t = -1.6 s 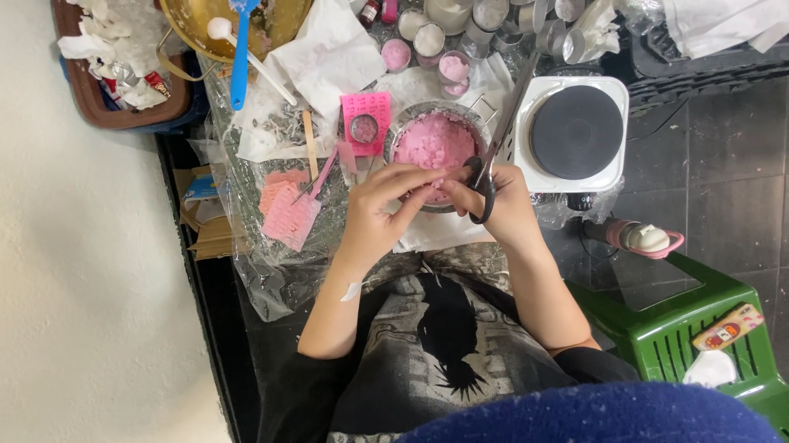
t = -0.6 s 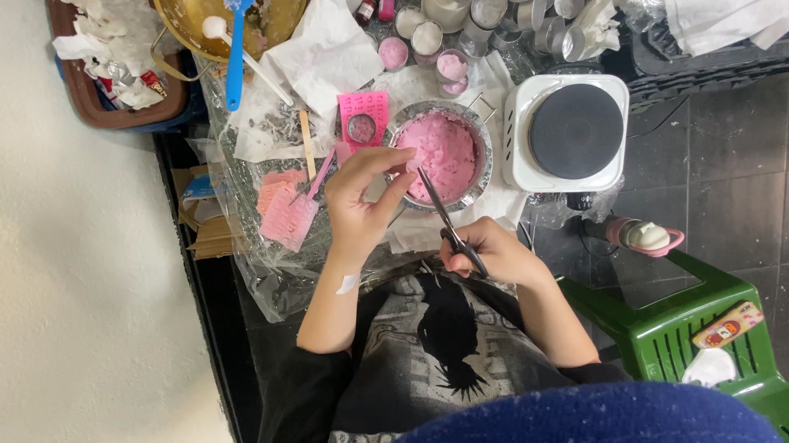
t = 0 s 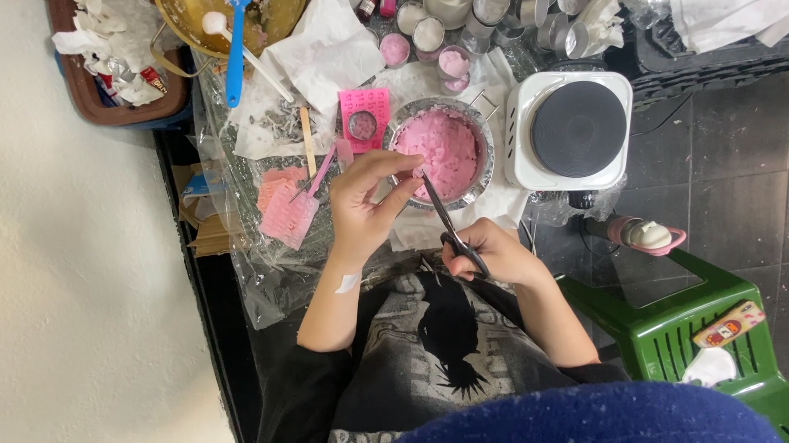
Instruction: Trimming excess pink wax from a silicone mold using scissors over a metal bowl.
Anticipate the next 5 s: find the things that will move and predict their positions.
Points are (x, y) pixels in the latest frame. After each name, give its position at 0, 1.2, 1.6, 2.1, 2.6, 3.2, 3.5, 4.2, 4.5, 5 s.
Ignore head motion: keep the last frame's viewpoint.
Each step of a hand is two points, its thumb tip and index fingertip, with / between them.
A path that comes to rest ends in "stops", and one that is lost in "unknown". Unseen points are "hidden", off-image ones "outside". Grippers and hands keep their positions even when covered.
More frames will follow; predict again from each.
black-handled metal scissors: (448, 224) (453, 220) (458, 227) (461, 227) (462, 231) (459, 232) (458, 231) (458, 222) (458, 222) (465, 211)
small pink wax piece: (419, 170) (420, 164) (423, 177) (426, 184) (427, 188) (431, 190) (432, 188) (433, 174) (429, 173) hidden
left hand: (419, 183)/(416, 160) (417, 168)/(418, 152) (428, 180)/(413, 168) (425, 189)/(417, 177) (424, 189)/(418, 178) (424, 193)/(421, 182) (425, 191)/(424, 181) (425, 180)/(426, 167) (422, 179)/(421, 166) (365, 145)/(363, 136)
right hand: (448, 272)/(458, 272) (450, 261)/(461, 259) (457, 272)/(465, 261) (460, 274)/(468, 265) (461, 276)/(470, 265) (457, 277)/(464, 266) (460, 278)/(461, 268) (454, 266)/(461, 258) (450, 262)/(460, 254) (459, 250)/(463, 252)

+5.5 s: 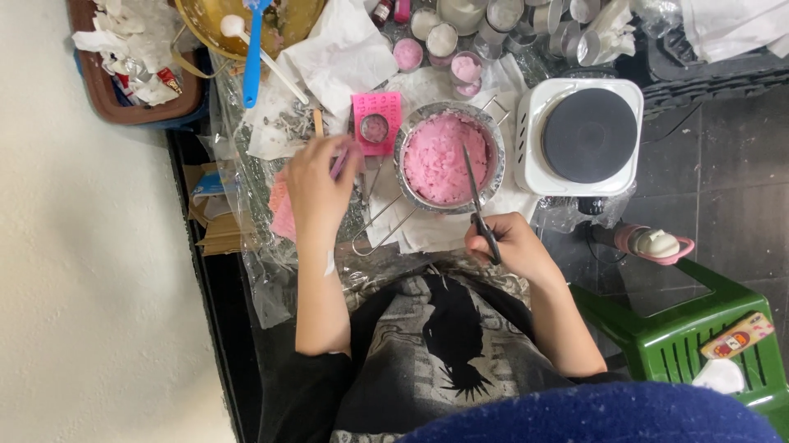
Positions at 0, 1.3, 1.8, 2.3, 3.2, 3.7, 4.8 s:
black-handled metal scissors: (477, 206) (460, 220) (462, 221) (463, 223) (469, 213) (464, 219) (463, 223)
thin pink wax sheet: (351, 158) (431, 159) (446, 161) (450, 166) (441, 157) (438, 170) (431, 166)
left hand: (358, 151)/(349, 139) (431, 177)/(420, 152) (438, 183)/(432, 161) (444, 184)/(436, 166) (432, 174)/(432, 149) (436, 181)/(430, 162) (419, 172)/(416, 149)
right hand: (470, 244)/(473, 252) (458, 265)/(458, 265) (457, 268)/(461, 259) (450, 260)/(463, 251) (460, 255)/(465, 255) (457, 260)/(464, 254) (453, 263)/(462, 252)

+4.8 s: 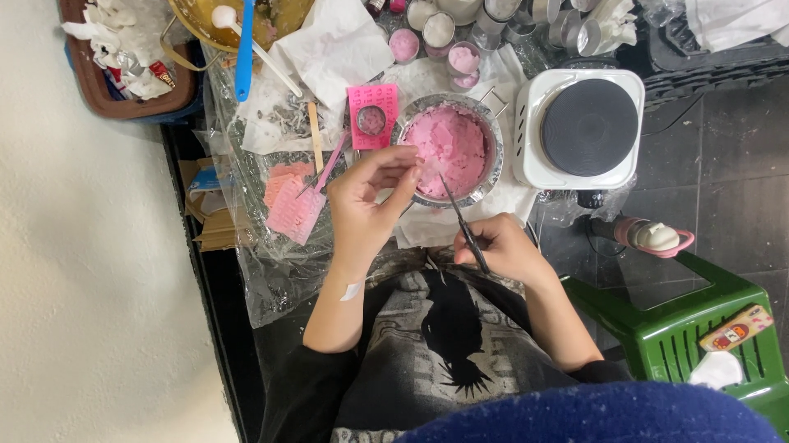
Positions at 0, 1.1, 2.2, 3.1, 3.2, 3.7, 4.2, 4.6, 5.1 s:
black-handled metal scissors: (461, 220) (459, 216) (511, 166) (511, 152) (519, 151) (453, 201) (450, 200) stops
thin pink wax sheet: (427, 166) (421, 158) (444, 179) (447, 182) (451, 182) (448, 168) (446, 165) (445, 167) (436, 167)
left hand: (415, 171)/(412, 147) (413, 168)/(413, 146) (435, 185)/(441, 168) (440, 191)/(441, 170) (439, 189)/(441, 172) (438, 177)/(437, 162) (438, 176)/(436, 160) (436, 175)/(435, 160) (426, 172)/(418, 157)
right hand: (452, 262)/(460, 249) (447, 250)/(460, 241) (451, 191)/(456, 185) (457, 187)/(458, 182) (465, 183)/(461, 183) (455, 248)/(436, 244) (449, 247)/(441, 247) (448, 246)/(441, 249) (437, 248)/(447, 247)

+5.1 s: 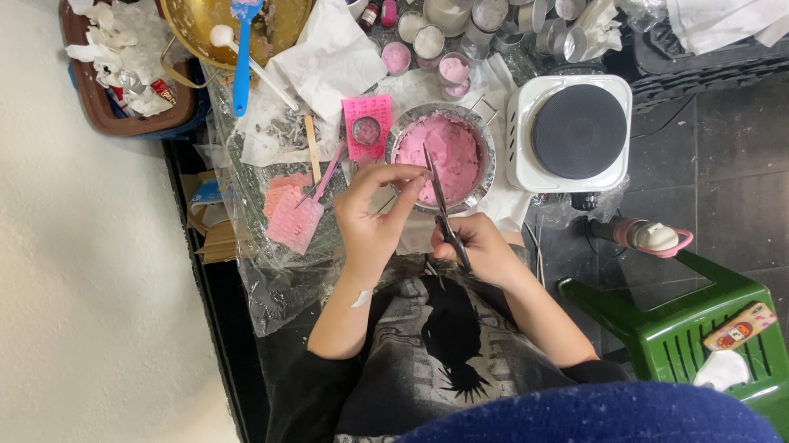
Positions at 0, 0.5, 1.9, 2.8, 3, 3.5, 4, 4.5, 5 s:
black-handled metal scissors: (443, 210) (443, 213) (450, 219) (454, 219) (454, 218) (457, 214) (452, 223) (453, 223) (462, 211)
left hand: (418, 180)/(409, 166) (417, 176)/(414, 165) (412, 179)/(401, 160) (407, 173)/(386, 151) (408, 172)/(387, 150) (416, 175)/(394, 149) (412, 177)/(388, 138) (411, 175)/(390, 141) (396, 163)/(373, 134)
right hand: (433, 254)/(444, 253) (434, 255)/(447, 254) (440, 257)/(454, 250) (448, 257)/(467, 256) (448, 256)/(464, 254) (447, 249)/(467, 250) (449, 264)/(461, 258) (446, 259)/(463, 260) (452, 251)/(462, 249)

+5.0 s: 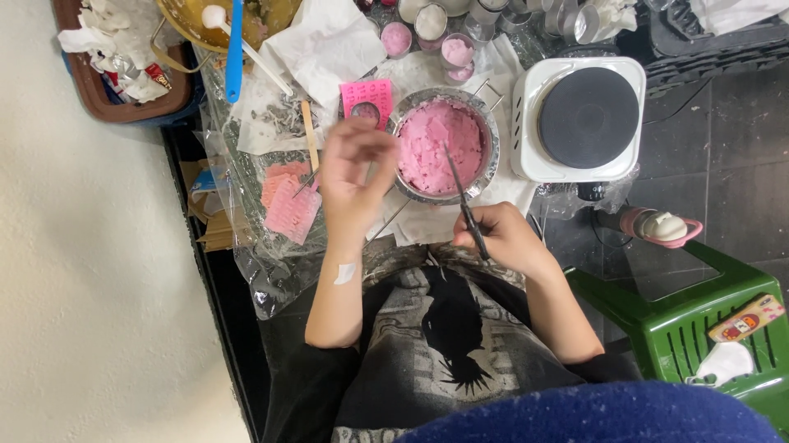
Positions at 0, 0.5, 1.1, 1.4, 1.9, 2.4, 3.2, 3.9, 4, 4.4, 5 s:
black-handled metal scissors: (464, 202) (468, 199) (497, 183) (513, 168) (515, 167) (445, 218) (453, 219) (458, 225) (457, 224) (455, 223) (466, 222)
pale pink wax flake: hidden hidden (408, 170) (440, 185) (434, 184) (418, 162) (422, 168) (420, 172) (420, 171) (427, 173) (428, 173)
left hand: (396, 153)/(372, 122) (346, 131)/(338, 119) (406, 175)/(392, 183) (432, 201)/(434, 199) (424, 190)/(425, 172) (409, 170)/(403, 150) (411, 172)/(411, 157) (411, 175)/(418, 158) (412, 174)/(418, 156) (416, 175)/(419, 159) (419, 170)/(421, 160)
right hand: (453, 243)/(463, 241) (456, 238)/(465, 240) (478, 218)/(461, 223) (449, 196)/(454, 193) (457, 197)/(457, 195) (437, 261)/(446, 260) (443, 260)/(456, 257) (452, 266)/(469, 256) (451, 263)/(466, 256) (449, 266)/(461, 256) (463, 263)/(476, 255)

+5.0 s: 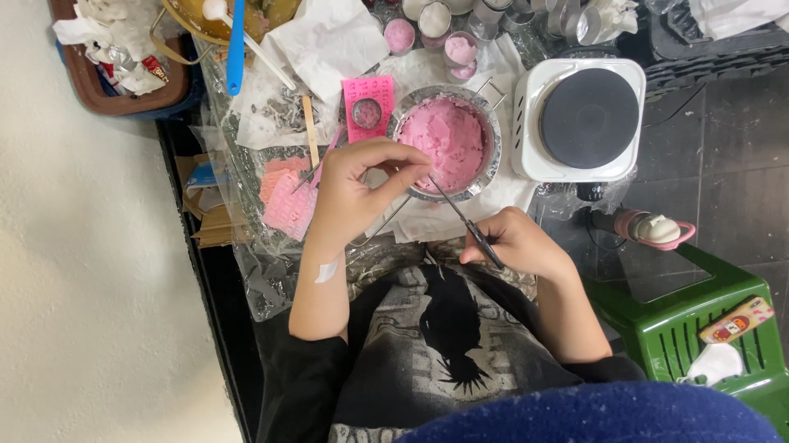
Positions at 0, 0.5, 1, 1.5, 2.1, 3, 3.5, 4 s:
black-handled metal scissors: (466, 221) (471, 221) (493, 195) (507, 164) (530, 165) (490, 167) (446, 201) (444, 199)
pale pink wax flake: (430, 171) (441, 171) (419, 140) (442, 175) (438, 170) (431, 162) (441, 164) (437, 164)
left hand: (421, 168)/(423, 158) (432, 166)/(437, 158) (415, 151)/(414, 126) (433, 178)/(437, 165) (397, 162)/(398, 152) (421, 172)/(424, 155) (432, 173)/(428, 158) (430, 170)/(425, 156)
right hand: (462, 262)/(475, 254) (468, 260)/(480, 254) (468, 228)/(469, 224) (444, 187)/(450, 182) (457, 176)/(465, 171) (470, 206)/(454, 199) (451, 253)/(431, 246) (443, 251)/(443, 248)

